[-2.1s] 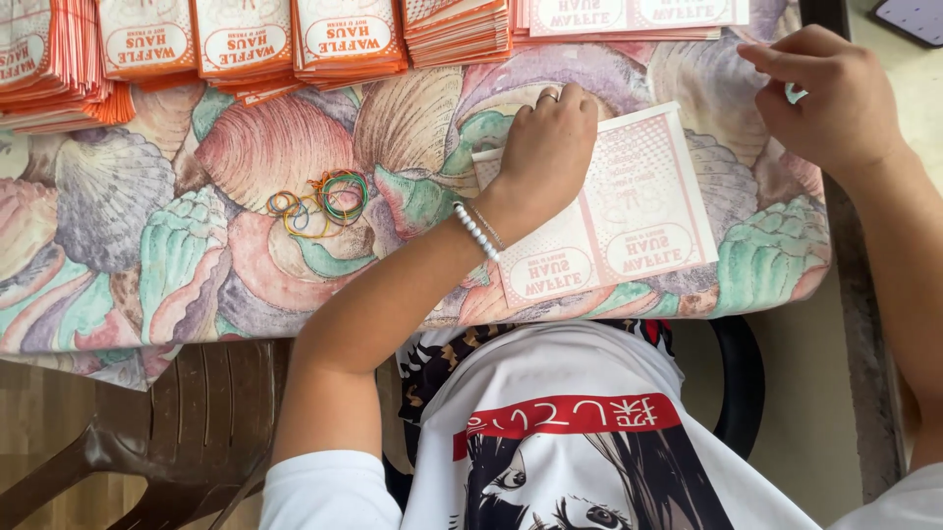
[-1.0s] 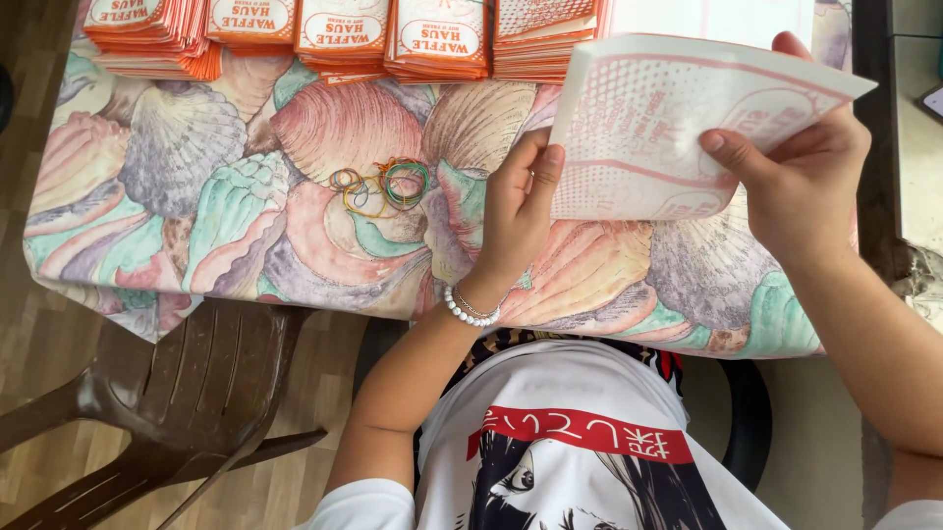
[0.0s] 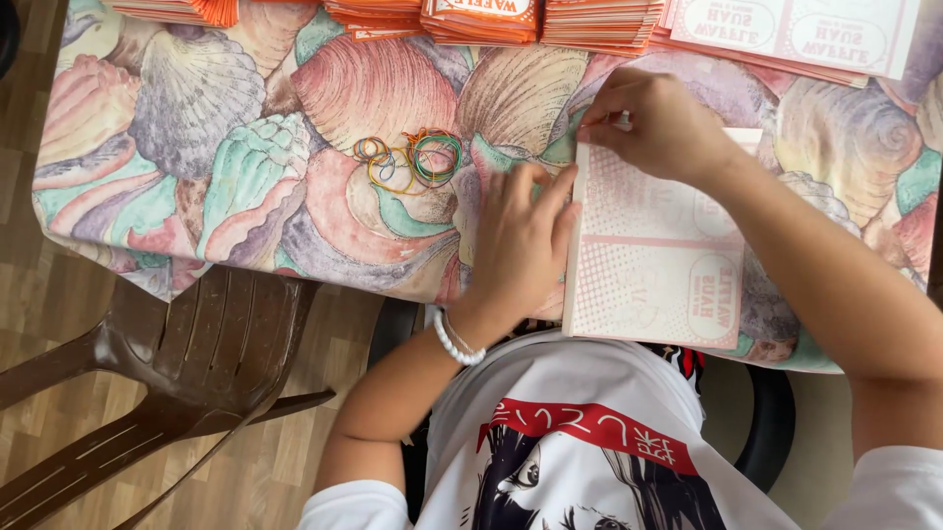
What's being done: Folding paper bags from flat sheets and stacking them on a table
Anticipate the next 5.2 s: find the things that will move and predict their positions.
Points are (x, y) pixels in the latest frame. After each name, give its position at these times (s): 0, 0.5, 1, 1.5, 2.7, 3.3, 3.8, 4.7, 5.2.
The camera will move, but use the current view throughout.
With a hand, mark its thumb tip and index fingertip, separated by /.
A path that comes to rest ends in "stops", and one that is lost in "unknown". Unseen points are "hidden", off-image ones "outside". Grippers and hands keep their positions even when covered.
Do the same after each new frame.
left hand: (575, 206)/(575, 166) (582, 199)/(579, 156) (581, 199)/(577, 142) (577, 198)/(574, 140) (578, 198)/(569, 135) (579, 196)/(570, 134) (576, 195)/(574, 136) (579, 195)/(574, 134) (600, 186)/(617, 121)
right hand: (581, 133)/(582, 129) (577, 132)/(583, 133) (596, 150)/(593, 149) (617, 149)/(625, 150) (604, 151)/(600, 144) (596, 144)/(613, 144) (598, 142)/(623, 145) (610, 140)/(637, 147) (646, 138)/(668, 148)

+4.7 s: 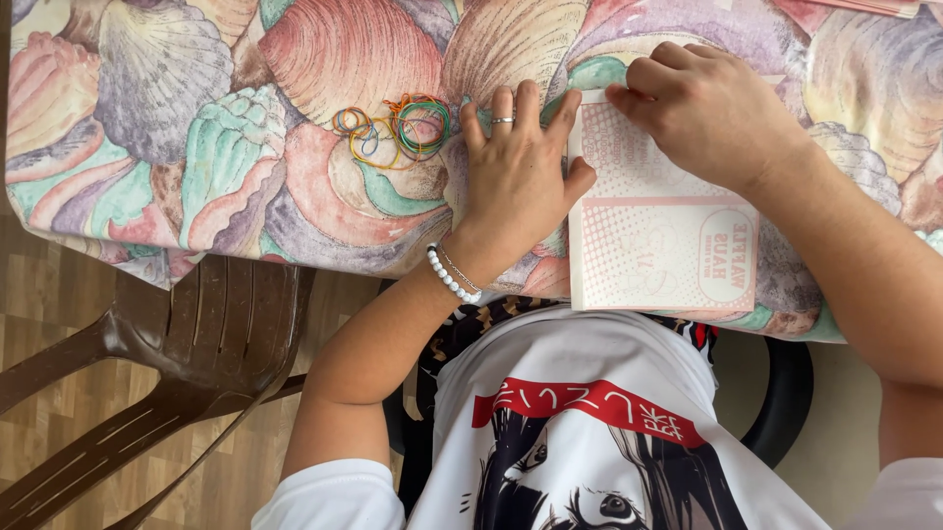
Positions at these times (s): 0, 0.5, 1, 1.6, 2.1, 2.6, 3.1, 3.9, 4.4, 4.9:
Waffle Haus printed paper bag sheet: (665, 200) (661, 199) (658, 201) (656, 203) (657, 203) (654, 204) (652, 204) (652, 205) (655, 206) (727, 143)
left hand: (580, 161)/(574, 91) (604, 149)/(622, 73) (614, 149)/(625, 85) (610, 149)/(635, 88) (613, 138)/(648, 92) (622, 136)/(665, 85) (613, 138)/(656, 90) (614, 138)/(660, 95) (627, 107)/(663, 92) (715, 89)/outside
right hand: (615, 96)/(645, 103) (655, 91)/(681, 102) (730, 89)/(715, 83) (731, 97)/(718, 93) (709, 100)/(720, 106) (736, 95)/(761, 112) (736, 102)/(716, 100) (790, 115)/(744, 102) (824, 107)/(792, 78) (769, 130)/(790, 67)

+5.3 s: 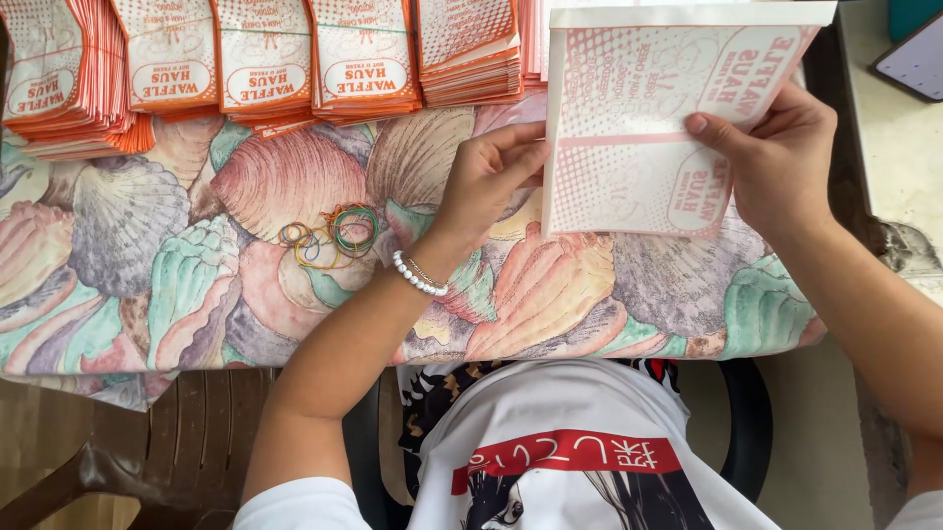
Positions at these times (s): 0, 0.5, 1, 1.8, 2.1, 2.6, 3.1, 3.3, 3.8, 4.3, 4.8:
Waffle Haus printed paper bag sheet: (663, 135) (626, 175) (617, 200) (634, 161) (607, 97) (643, 93) (578, 43) (571, 51) (568, 68) (576, 121) (558, 135)
left hand: (547, 154)/(555, 130) (525, 152)/(533, 142) (552, 147)/(573, 155) (566, 144)/(568, 112) (602, 18)/outside (613, 8)/outside outside outside outside (492, 35)/(499, 45) (474, 151)/(477, 147)
right hand: (691, 123)/(712, 90) (680, 162)/(691, 139) (660, 176)/(640, 53) (685, 171)/(750, 70) (663, 162)/(697, 118) (704, 142)/(742, 83) outside outside (650, 3)/outside (667, 0)/outside (494, 193)/(508, 180)

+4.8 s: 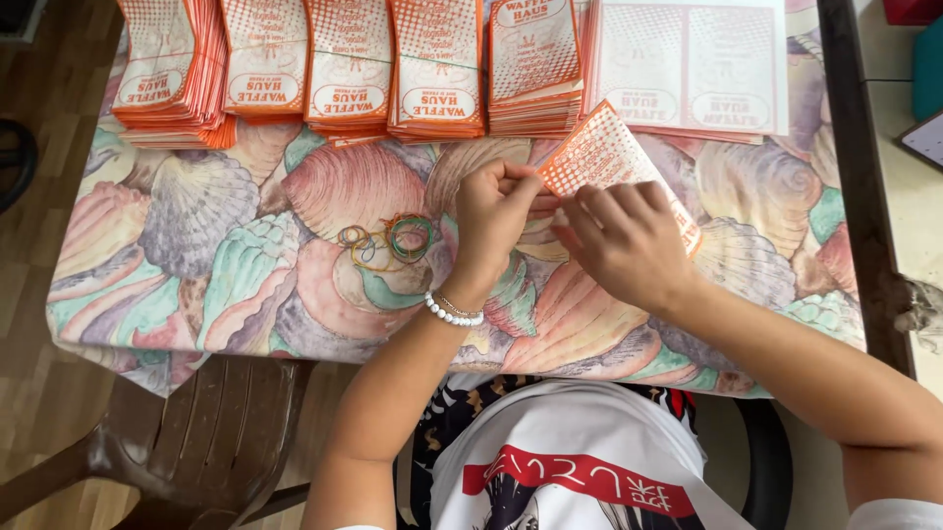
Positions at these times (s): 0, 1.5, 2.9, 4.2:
Waffle Haus printed paper bag sheet: (622, 174) (629, 220) (620, 223) (629, 221)
left hand: (539, 180)/(540, 178) (569, 272)/(570, 216) (562, 275)/(566, 223) (588, 204)/(576, 194)
right hand: (558, 219)/(573, 209) (626, 263)/(616, 261) (670, 263)/(644, 259) (711, 177)/(716, 141)

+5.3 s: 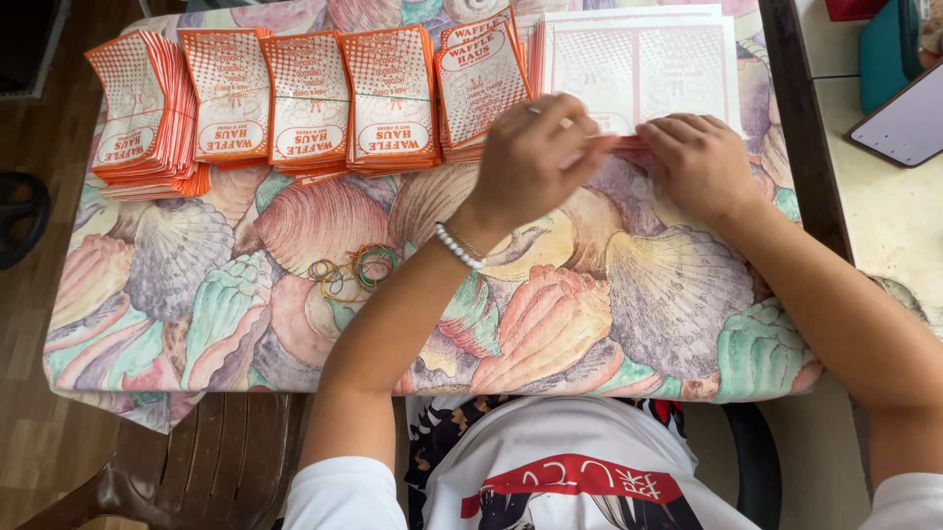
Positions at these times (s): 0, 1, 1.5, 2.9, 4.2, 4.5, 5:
Waffle Haus printed paper sheet: (639, 77) (651, 69) (645, 79) (653, 198) (620, 217) (616, 204) (612, 196)
left hand: (611, 139)/(593, 134) (623, 118)/(628, 113) (646, 126)/(624, 143) (560, 159)/(578, 144) (526, 206)/(516, 176) (511, 201)/(510, 170) (506, 200)/(511, 179)
right hand: (636, 145)/(633, 131) (656, 130)/(654, 118) (672, 105)/(669, 112) (648, 276)/(639, 276) (689, 216)/(722, 171) (688, 214)/(745, 150) (687, 208)/(752, 140)

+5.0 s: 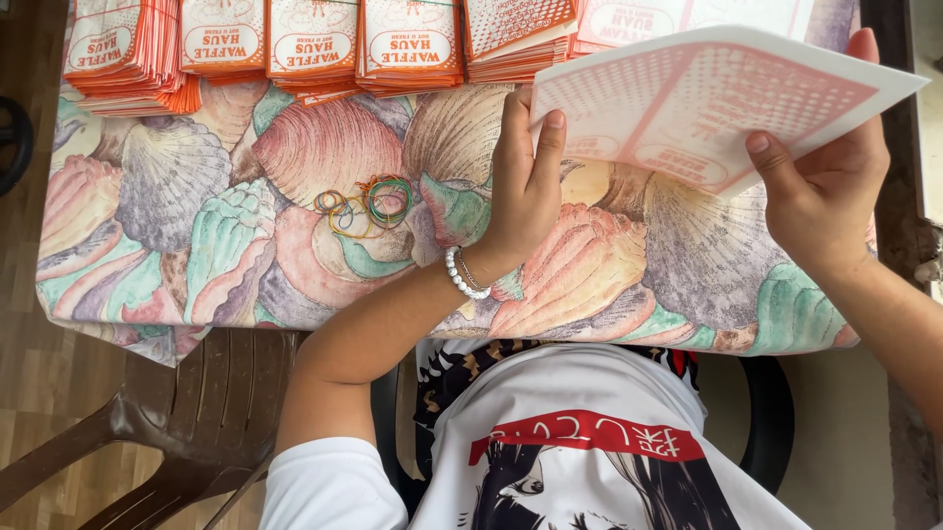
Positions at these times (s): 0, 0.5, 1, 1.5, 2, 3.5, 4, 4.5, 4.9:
right hand: (758, 136)/(857, 49) (754, 122)/(886, 20) (737, 129)/(846, 38) (741, 128)/(807, 57) (747, 118)/(776, 114) (747, 118)/(765, 121) (790, 107)/(843, 43) (732, 109)/(799, 29) (822, 57)/(816, 43)

